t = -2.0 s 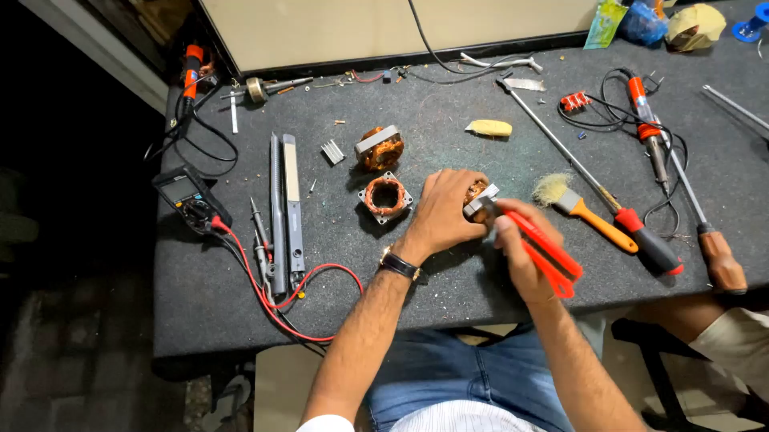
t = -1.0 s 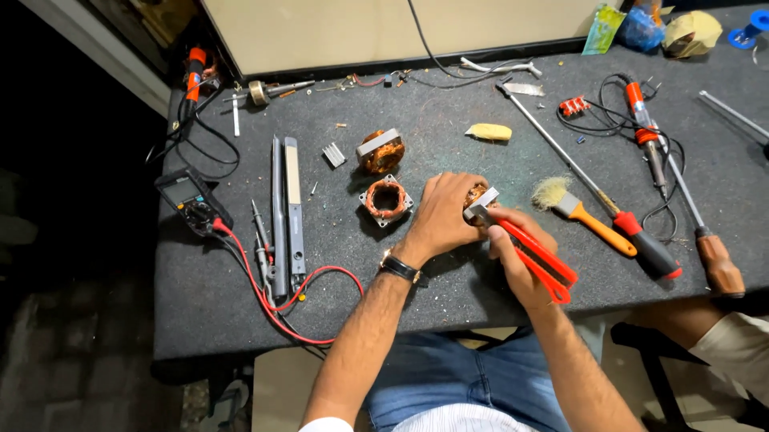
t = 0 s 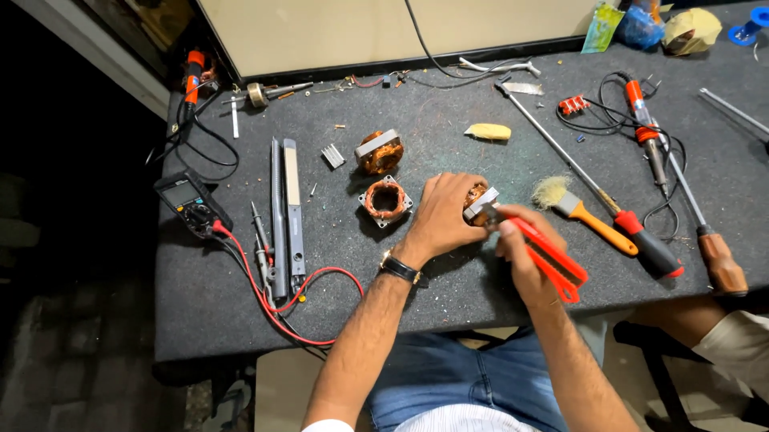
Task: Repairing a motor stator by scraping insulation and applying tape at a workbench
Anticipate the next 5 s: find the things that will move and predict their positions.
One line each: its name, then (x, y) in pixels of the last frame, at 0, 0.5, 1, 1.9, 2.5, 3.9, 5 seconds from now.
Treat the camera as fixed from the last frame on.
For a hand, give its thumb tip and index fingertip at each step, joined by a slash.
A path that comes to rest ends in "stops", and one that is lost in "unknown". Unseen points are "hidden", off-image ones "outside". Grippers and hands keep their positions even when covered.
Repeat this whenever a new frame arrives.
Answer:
right hand: (505, 223)/(502, 209) (502, 223)/(498, 211) (511, 222)/(507, 209) (510, 221)/(507, 207) (501, 224)/(497, 211) (493, 226)/(492, 212) (490, 231)/(489, 218)

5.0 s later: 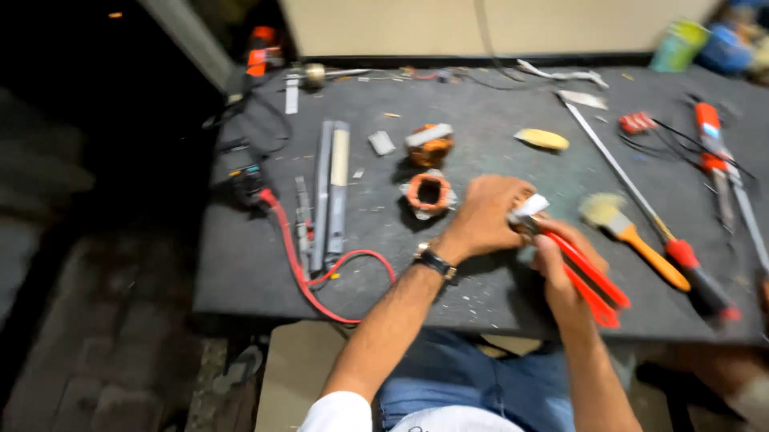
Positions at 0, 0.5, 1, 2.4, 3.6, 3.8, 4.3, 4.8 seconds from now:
copper-wound motor stator: (526, 210) (527, 208) (527, 208) (509, 231) stops
red utility knife: (580, 269) (585, 263) (599, 264) (593, 276) (578, 282) (569, 286) (562, 291) (570, 289)
left hand: (531, 238)/(534, 192) (530, 240)/(534, 195) (527, 237)/(532, 191) (522, 265)/(524, 207) (511, 257)/(524, 202) (516, 260)/(522, 203) stops
right hand: (536, 238)/(536, 225) (548, 232)/(546, 215) (568, 232)/(568, 215) (555, 246)/(550, 232) (539, 248)/(533, 235) (529, 253)/(523, 238) (522, 257)/(518, 245) (534, 256)/(529, 243)

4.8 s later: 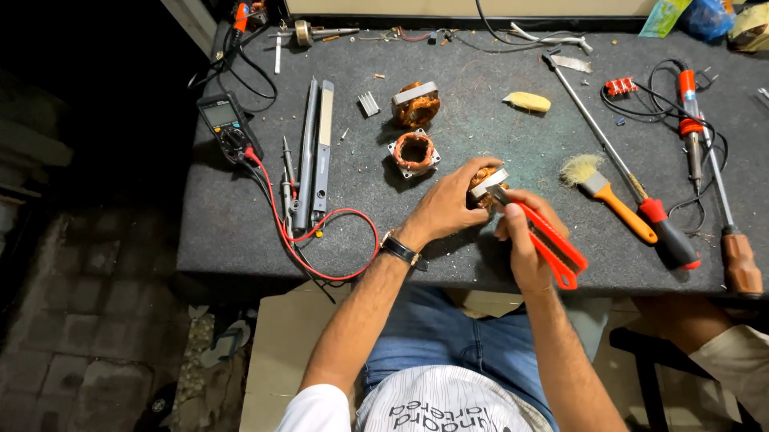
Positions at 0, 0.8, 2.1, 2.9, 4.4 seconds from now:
red utility knife: (546, 239) (531, 244) (542, 242) stops
right hand: (512, 207)/(508, 196) (494, 213)/(489, 202) (503, 212)/(499, 198) stops

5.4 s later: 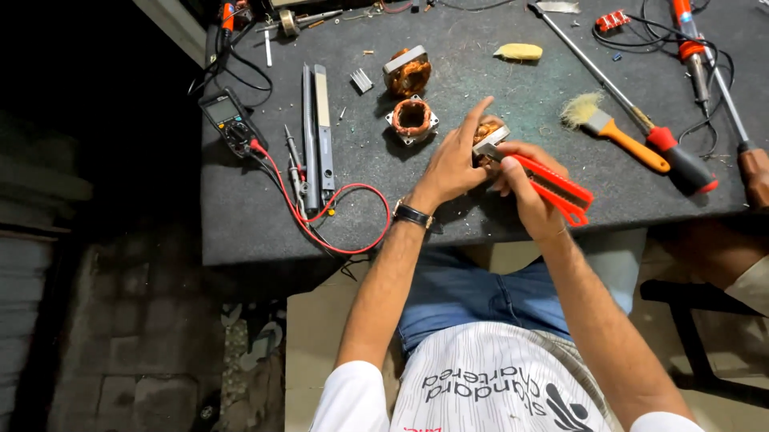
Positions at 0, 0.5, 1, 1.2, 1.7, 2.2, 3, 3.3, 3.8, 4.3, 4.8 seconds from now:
right hand: (504, 159)/(499, 147) (503, 160)/(497, 150) (500, 162)/(495, 153) (518, 151)/(512, 142) (518, 154)/(512, 142) (509, 154)/(503, 142) (507, 155)/(503, 145) (503, 156)/(499, 144) (501, 160)/(494, 150) (503, 159)/(499, 147) (498, 164)/(493, 155)

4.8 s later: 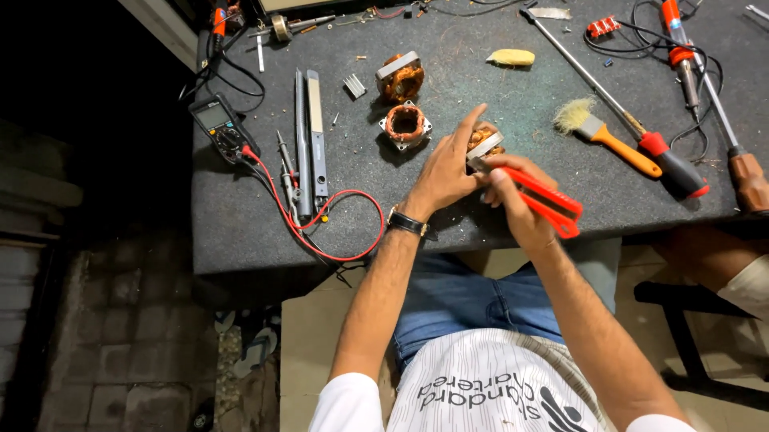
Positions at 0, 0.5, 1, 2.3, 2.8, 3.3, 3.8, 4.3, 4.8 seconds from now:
copper-wound motor stator: (484, 145) (482, 145) (483, 145) (481, 148) (482, 147) (485, 152) (468, 146) stops
red utility knife: (535, 197) (538, 197) (541, 195) (551, 191) (541, 195) (551, 196) (545, 213) (531, 199) (526, 198)
left hand: (490, 177)/(482, 104) (494, 178)/(482, 105) (493, 176)/(481, 104) (487, 176)/(481, 104) (489, 179)/(482, 106) (491, 181)/(490, 108) (497, 168)/(472, 123) (494, 159)/(468, 120) (490, 158)/(468, 122)
right hand: (492, 171)/(487, 161) (496, 168)/(493, 157) (500, 167)/(495, 155) (514, 162)/(508, 153) (503, 164)/(498, 154) (509, 173)/(521, 152) (497, 183)/(508, 177) (484, 163)/(489, 162) (482, 159)/(482, 159)

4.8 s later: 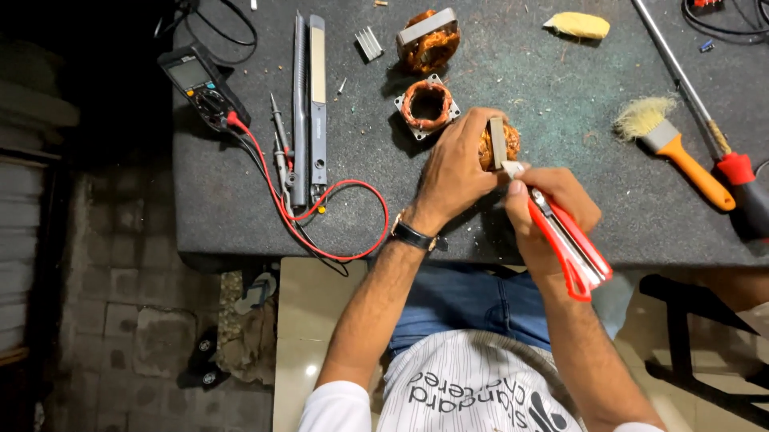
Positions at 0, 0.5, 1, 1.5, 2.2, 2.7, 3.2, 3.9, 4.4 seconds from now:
red utility knife: (561, 235) (561, 244) (614, 287) (559, 241) (554, 231) (556, 218) (556, 165) stops
small yellow cutter: (578, 24) (578, 24) (578, 24) (578, 24) (578, 24) (578, 24) (578, 24) (627, 44) hidden
left hand: (525, 171)/(505, 118) (530, 172)/(506, 120) (528, 175)/(497, 124) (525, 179)/(499, 121) (511, 175)/(498, 120) (508, 171)/(496, 120) (524, 173)/(497, 123) stops
right hand: (515, 178)/(515, 178) (518, 183)/(517, 189) (564, 208)/(562, 205) (510, 184)/(514, 184) (511, 175)/(510, 176) (521, 157)/(525, 154) (625, 145)/(592, 106) (642, 45)/(652, 12) (600, 122)/(588, 148)

